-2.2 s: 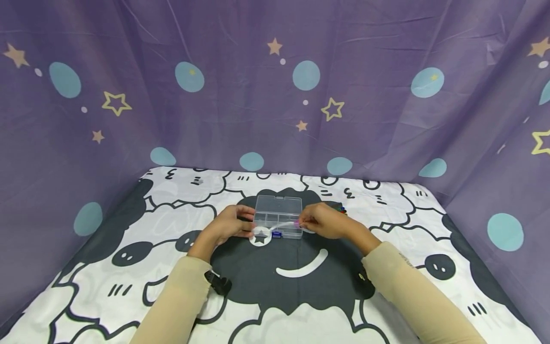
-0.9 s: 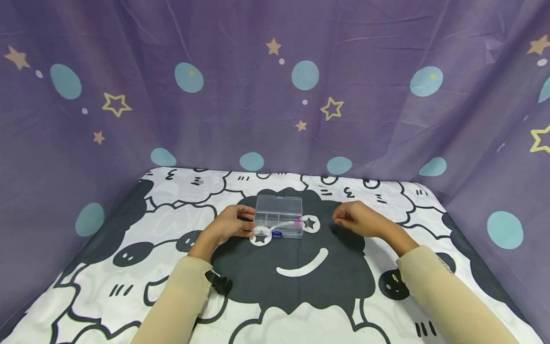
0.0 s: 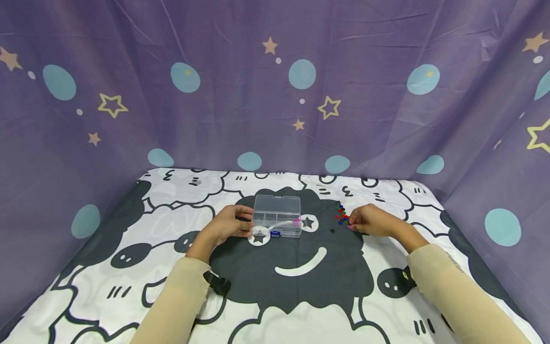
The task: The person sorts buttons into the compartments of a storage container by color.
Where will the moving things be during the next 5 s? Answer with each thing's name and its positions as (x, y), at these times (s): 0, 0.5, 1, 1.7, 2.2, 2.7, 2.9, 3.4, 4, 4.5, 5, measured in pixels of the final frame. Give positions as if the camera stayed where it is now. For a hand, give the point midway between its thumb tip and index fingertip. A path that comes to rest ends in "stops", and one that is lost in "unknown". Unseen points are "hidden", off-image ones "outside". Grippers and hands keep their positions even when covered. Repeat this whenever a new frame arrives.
pink button: hidden (349, 221) (349, 220) (343, 215) hidden hidden hidden (308, 217) (303, 218) (299, 220) hidden
right hand: (345, 228) (344, 227) (345, 228) (339, 220) (326, 217) (315, 216) (312, 217) (305, 219) (300, 219) stops

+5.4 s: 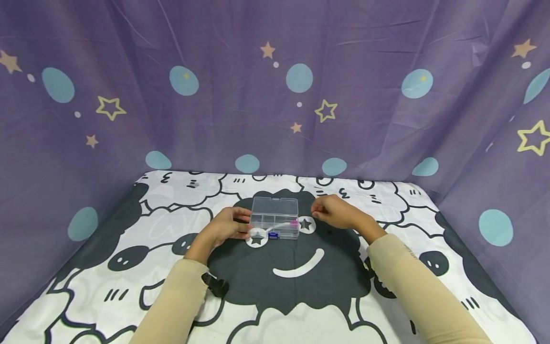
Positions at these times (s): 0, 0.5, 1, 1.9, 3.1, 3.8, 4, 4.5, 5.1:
dark red button: hidden hidden hidden hidden (345, 220) (330, 221) (324, 221) (313, 221) (298, 220)
right hand: (307, 214) (326, 214) (350, 222) (352, 229) (342, 225) (326, 222) (320, 222) (308, 221) (294, 221)

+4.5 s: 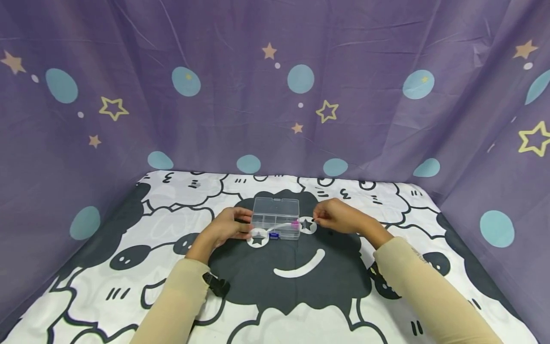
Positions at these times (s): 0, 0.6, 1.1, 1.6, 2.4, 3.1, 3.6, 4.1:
dark red button: (314, 221) (299, 220) (295, 228) stops
right hand: (309, 221) (295, 222) (292, 225) (304, 224) (327, 231) (325, 233) (326, 233) (325, 228)

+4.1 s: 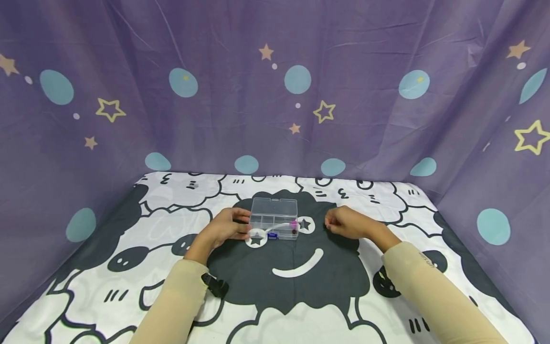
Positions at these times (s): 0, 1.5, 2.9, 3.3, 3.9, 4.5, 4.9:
black button: (326, 228) (304, 223) hidden hidden hidden hidden hidden
right hand: (323, 228) (302, 223) (307, 217) (324, 208) (335, 209) stops

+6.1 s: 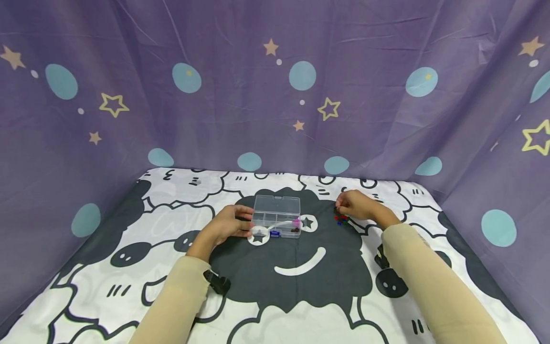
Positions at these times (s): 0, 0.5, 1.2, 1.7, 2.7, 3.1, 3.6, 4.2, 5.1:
black button: (337, 207) (326, 212) (310, 218) (302, 223) (298, 227) hidden hidden hidden hidden
right hand: (332, 210) (322, 214) (307, 221) (301, 224) (296, 224) (306, 222) (321, 219) (331, 218) (335, 221)

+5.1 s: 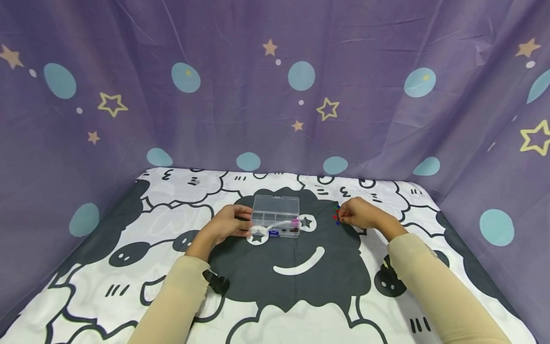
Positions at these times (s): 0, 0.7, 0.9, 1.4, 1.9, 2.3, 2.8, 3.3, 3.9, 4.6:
black button: hidden (339, 220) (336, 218) (329, 218) (318, 218) (311, 220) (300, 225) (295, 227) hidden hidden
right hand: (334, 221) (336, 221) (333, 219) (326, 219) (315, 219) (308, 221) (299, 226) (292, 227) (300, 216) (328, 207)

